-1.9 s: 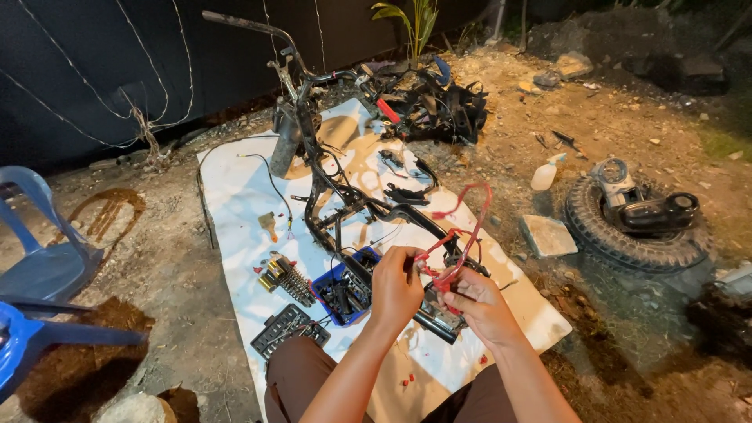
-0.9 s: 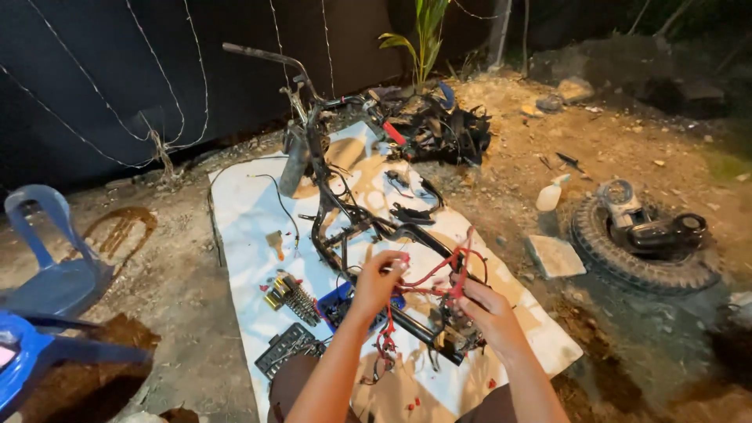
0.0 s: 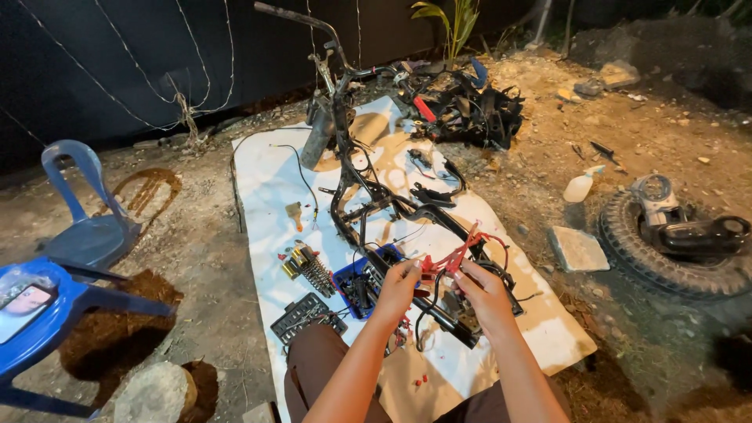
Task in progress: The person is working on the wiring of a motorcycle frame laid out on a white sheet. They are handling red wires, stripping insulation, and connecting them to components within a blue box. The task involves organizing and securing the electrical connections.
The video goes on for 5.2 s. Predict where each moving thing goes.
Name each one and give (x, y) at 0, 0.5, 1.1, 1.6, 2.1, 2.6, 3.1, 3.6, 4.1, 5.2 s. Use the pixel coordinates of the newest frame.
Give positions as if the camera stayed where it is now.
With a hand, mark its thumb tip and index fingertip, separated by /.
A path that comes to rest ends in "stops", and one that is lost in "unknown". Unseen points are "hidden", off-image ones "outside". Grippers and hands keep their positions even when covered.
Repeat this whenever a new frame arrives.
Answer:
red wiring harness: (451, 263) (445, 265) (412, 267) (403, 256) (397, 257) (415, 272) (438, 275) (468, 281) (471, 283) (465, 281)
left hand: (420, 261)/(433, 265) (416, 266)/(414, 262) (386, 272)/(379, 270) (354, 250)/(348, 240) (314, 237)/(316, 235) (403, 288)/(399, 278) (422, 286)/(422, 278) (453, 294)/(451, 284) (451, 291)/(449, 268) (441, 280)/(437, 263)
right hand: (457, 273)/(452, 262) (449, 273)/(444, 272) (418, 267)/(417, 258) (406, 263)/(403, 256) (398, 262)/(395, 256) (420, 283)/(418, 263) (469, 279)/(451, 276) (478, 313)/(475, 302) (483, 314)/(485, 299) (489, 304)/(491, 301)

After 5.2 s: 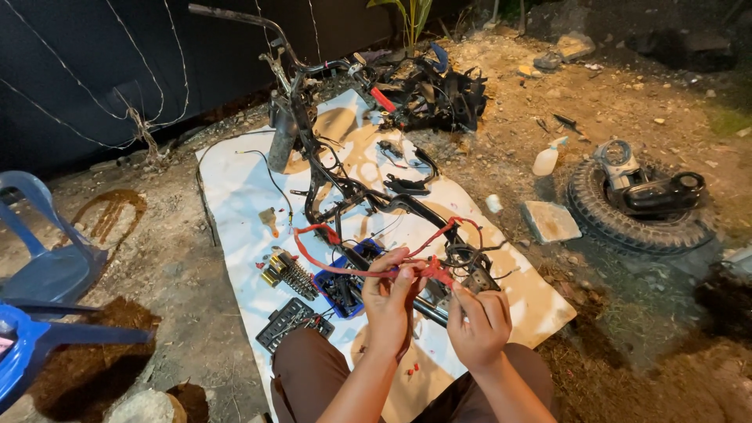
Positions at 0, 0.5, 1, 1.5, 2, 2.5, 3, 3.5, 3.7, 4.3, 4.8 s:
red wiring harness: (431, 269) (421, 265) (429, 267) (435, 266) (447, 270) (447, 270) (446, 262) (443, 260) (443, 263) (442, 271) (443, 274)
left hand: (408, 271)/(403, 255) (391, 265)/(384, 251) (397, 265)/(391, 254) (414, 268)/(409, 259) (446, 276)/(446, 266) (451, 270)/(450, 257) (446, 250)/(446, 241) (415, 239)/(415, 228) (415, 241)/(415, 231) (423, 237)/(430, 221) (431, 244)/(439, 240)
right hand: (457, 288)/(457, 286) (460, 303)/(448, 288) (457, 303)/(457, 287) (469, 298)/(471, 289) (464, 281)/(462, 261) (468, 281)/(466, 270) (462, 288)/(460, 274) (466, 288)/(469, 280) (476, 288)/(474, 282) (471, 272)/(482, 264) (455, 282)/(469, 271)

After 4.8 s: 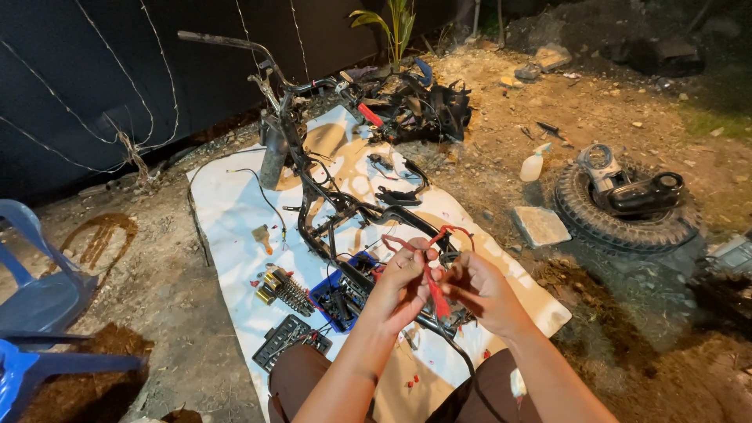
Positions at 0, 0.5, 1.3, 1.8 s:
red wiring harness: (431, 282) (456, 272) (457, 261) (443, 246)
left hand: (418, 253)/(425, 249) (432, 247)/(436, 241) (437, 249)/(439, 242) (435, 245)/(434, 235)
right hand: (443, 290)/(456, 278) (458, 283)/(441, 294) (476, 261)/(450, 266) (435, 281)/(456, 272)

